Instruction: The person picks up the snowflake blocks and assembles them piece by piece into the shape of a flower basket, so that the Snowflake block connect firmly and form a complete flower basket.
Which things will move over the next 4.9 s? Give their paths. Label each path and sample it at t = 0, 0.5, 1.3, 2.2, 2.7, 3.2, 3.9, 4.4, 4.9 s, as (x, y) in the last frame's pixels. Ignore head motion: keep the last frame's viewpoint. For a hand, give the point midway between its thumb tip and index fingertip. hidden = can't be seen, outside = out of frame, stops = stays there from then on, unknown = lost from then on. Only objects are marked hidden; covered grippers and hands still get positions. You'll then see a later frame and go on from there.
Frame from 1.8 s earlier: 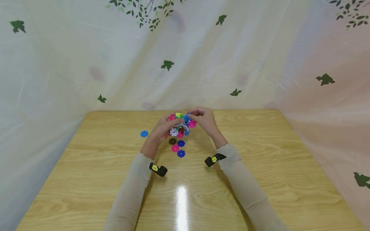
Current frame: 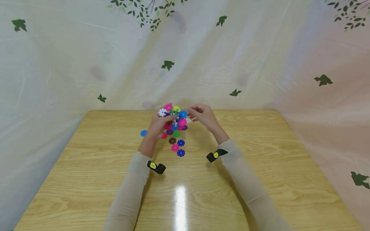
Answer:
multicolored snowflake block basket: (173, 118) (171, 119) (174, 126) (176, 126) (177, 127) (178, 127) (178, 125) (177, 121) (175, 121)
light blue snowflake block: (183, 115) (181, 117) (183, 124) (186, 126) (186, 128) (187, 128) (188, 126) (187, 124) (185, 125)
left hand: (174, 111) (173, 112) (177, 123) (179, 122) (180, 121) (180, 121) (177, 115) stops
right hand: (188, 110) (189, 121) (193, 124) (185, 116) (184, 117) (183, 118) (185, 116) stops

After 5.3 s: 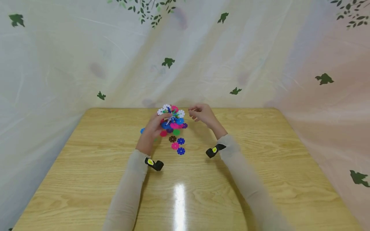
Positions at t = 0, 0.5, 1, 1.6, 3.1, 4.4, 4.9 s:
white snowflake block: (181, 114) (178, 116) (180, 118) (183, 122) (184, 120) stops
purple snowflake block: (184, 126) (184, 125) (189, 125) (188, 112) (182, 113) stops
right hand: (189, 111) (185, 126) (191, 124) (189, 110) (183, 110) stops

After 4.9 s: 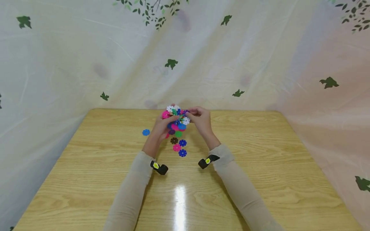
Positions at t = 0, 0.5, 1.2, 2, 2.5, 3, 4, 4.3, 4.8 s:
light blue snowflake block: (182, 127) (177, 128) (174, 127) (176, 130) (179, 134) (181, 134) (182, 133) (182, 131) hidden
white snowflake block: (186, 121) (181, 121) (179, 122) (181, 125) (185, 130) (187, 130) (188, 129) (187, 127) (187, 125)
purple snowflake block: (185, 114) (182, 114) (181, 115) (183, 118) (188, 123) (189, 124) (189, 122) (189, 121) (190, 119)
pink snowflake block: (182, 129) (182, 129) (182, 129) (190, 130) (191, 114) (187, 115) (185, 115) (186, 114) (189, 112)
left hand: (177, 111) (174, 111) (172, 111) (175, 114) (180, 119) (181, 121) (182, 120) (180, 116) (180, 114)
right hand: (187, 112) (187, 111) (183, 127) (191, 129) (192, 112) (188, 112) (186, 113) (187, 112) (190, 110)

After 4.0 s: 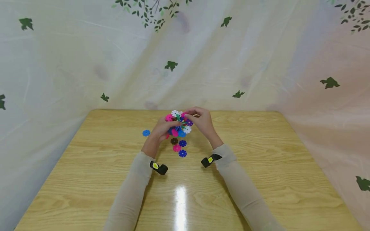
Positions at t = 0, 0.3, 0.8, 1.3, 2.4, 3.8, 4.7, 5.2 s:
multicolored snowflake block basket: (179, 124) (179, 122) (178, 118) (175, 120) (171, 122) (179, 125) stops
white snowflake block: (187, 129) (187, 128) (187, 126) (181, 129) (177, 130) (183, 135) stops
purple snowflake block: (189, 123) (189, 121) (189, 119) (185, 123) (181, 124) (187, 130) stops
pink snowflake block: (184, 116) (186, 115) (188, 112) (185, 116) (181, 117) (189, 123) stops
dark blue snowflake block: (183, 143) (183, 143) (183, 143) (183, 143) (183, 145) (190, 114) (186, 118) (186, 116)
left hand: (182, 121) (180, 116) (180, 114) (176, 116) (172, 116) (180, 121) (183, 122) (181, 119)
right hand: (185, 114) (187, 112) (189, 110) (185, 114) (183, 145) (191, 111) (187, 115) (188, 114)

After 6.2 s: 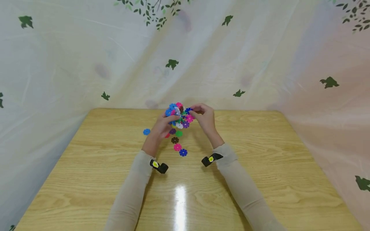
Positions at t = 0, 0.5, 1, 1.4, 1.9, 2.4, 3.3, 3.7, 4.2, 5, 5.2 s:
white snowflake block: (180, 126) (170, 125) (170, 126) (172, 127) (171, 127) (170, 127) (175, 130) (176, 129) (178, 129) hidden hidden
purple snowflake block: (186, 124) (177, 125) (177, 126) (179, 128) (179, 129) (177, 129) (182, 131) (183, 131) (185, 131) (182, 126) (182, 126)
pink snowflake block: (189, 119) (182, 120) (182, 121) (184, 123) (185, 124) (183, 124) (188, 127) (189, 127) (191, 126) (189, 122) (188, 122)
dark blue snowflake block: (188, 111) (182, 112) (183, 113) (185, 116) (185, 116) (184, 117) (190, 120) (190, 119) (192, 119) (191, 116) (191, 116)
dark blue snowflake block: (183, 152) (183, 152) (183, 152) (183, 152) (184, 153) (189, 152) (187, 112) (186, 112) (187, 113) (189, 108) (189, 109)
left hand: (179, 112) (171, 112) (172, 111) (173, 111) (174, 112) (173, 110) (179, 113) (179, 112) (181, 112) (178, 108) (179, 109)
right hand: (191, 109) (187, 116) (183, 145) (183, 153) (184, 154) (189, 153) (188, 109) (188, 110) (188, 110) (191, 107) (191, 107)

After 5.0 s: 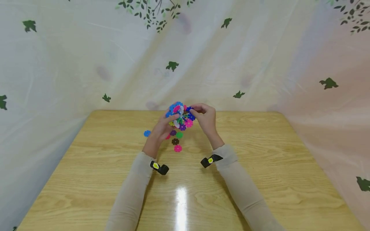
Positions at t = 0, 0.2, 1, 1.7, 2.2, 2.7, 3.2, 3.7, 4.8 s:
multicolored snowflake block basket: (180, 116) (180, 116) (172, 116) (173, 120) (174, 122) (180, 127) (183, 128) stops
purple snowflake block: (183, 127) (182, 127) (170, 126) (170, 129) (171, 132) (176, 136) (178, 138) (178, 137) (181, 137)
pink snowflake block: (189, 123) (188, 123) (177, 124) (177, 128) (178, 131) (183, 137) (185, 138) (186, 137) (189, 137)
dark blue snowflake block: (191, 117) (191, 117) (181, 117) (182, 122) (183, 125) (189, 131) (192, 133) stops
dark blue snowflake block: (189, 110) (189, 111) (180, 110) (182, 115) (183, 118) (190, 125) (193, 127) stops
pink snowflake block: (178, 148) (178, 148) (178, 148) (177, 148) (185, 148) (197, 121) (191, 117) (190, 118) (190, 121)
left hand: (178, 109) (179, 110) (166, 108) (170, 112) (172, 115) (179, 119) (182, 120) stops
right hand: (191, 108) (191, 108) (185, 117) (178, 147) (185, 149) (197, 119) (191, 115) (190, 115) (189, 118)

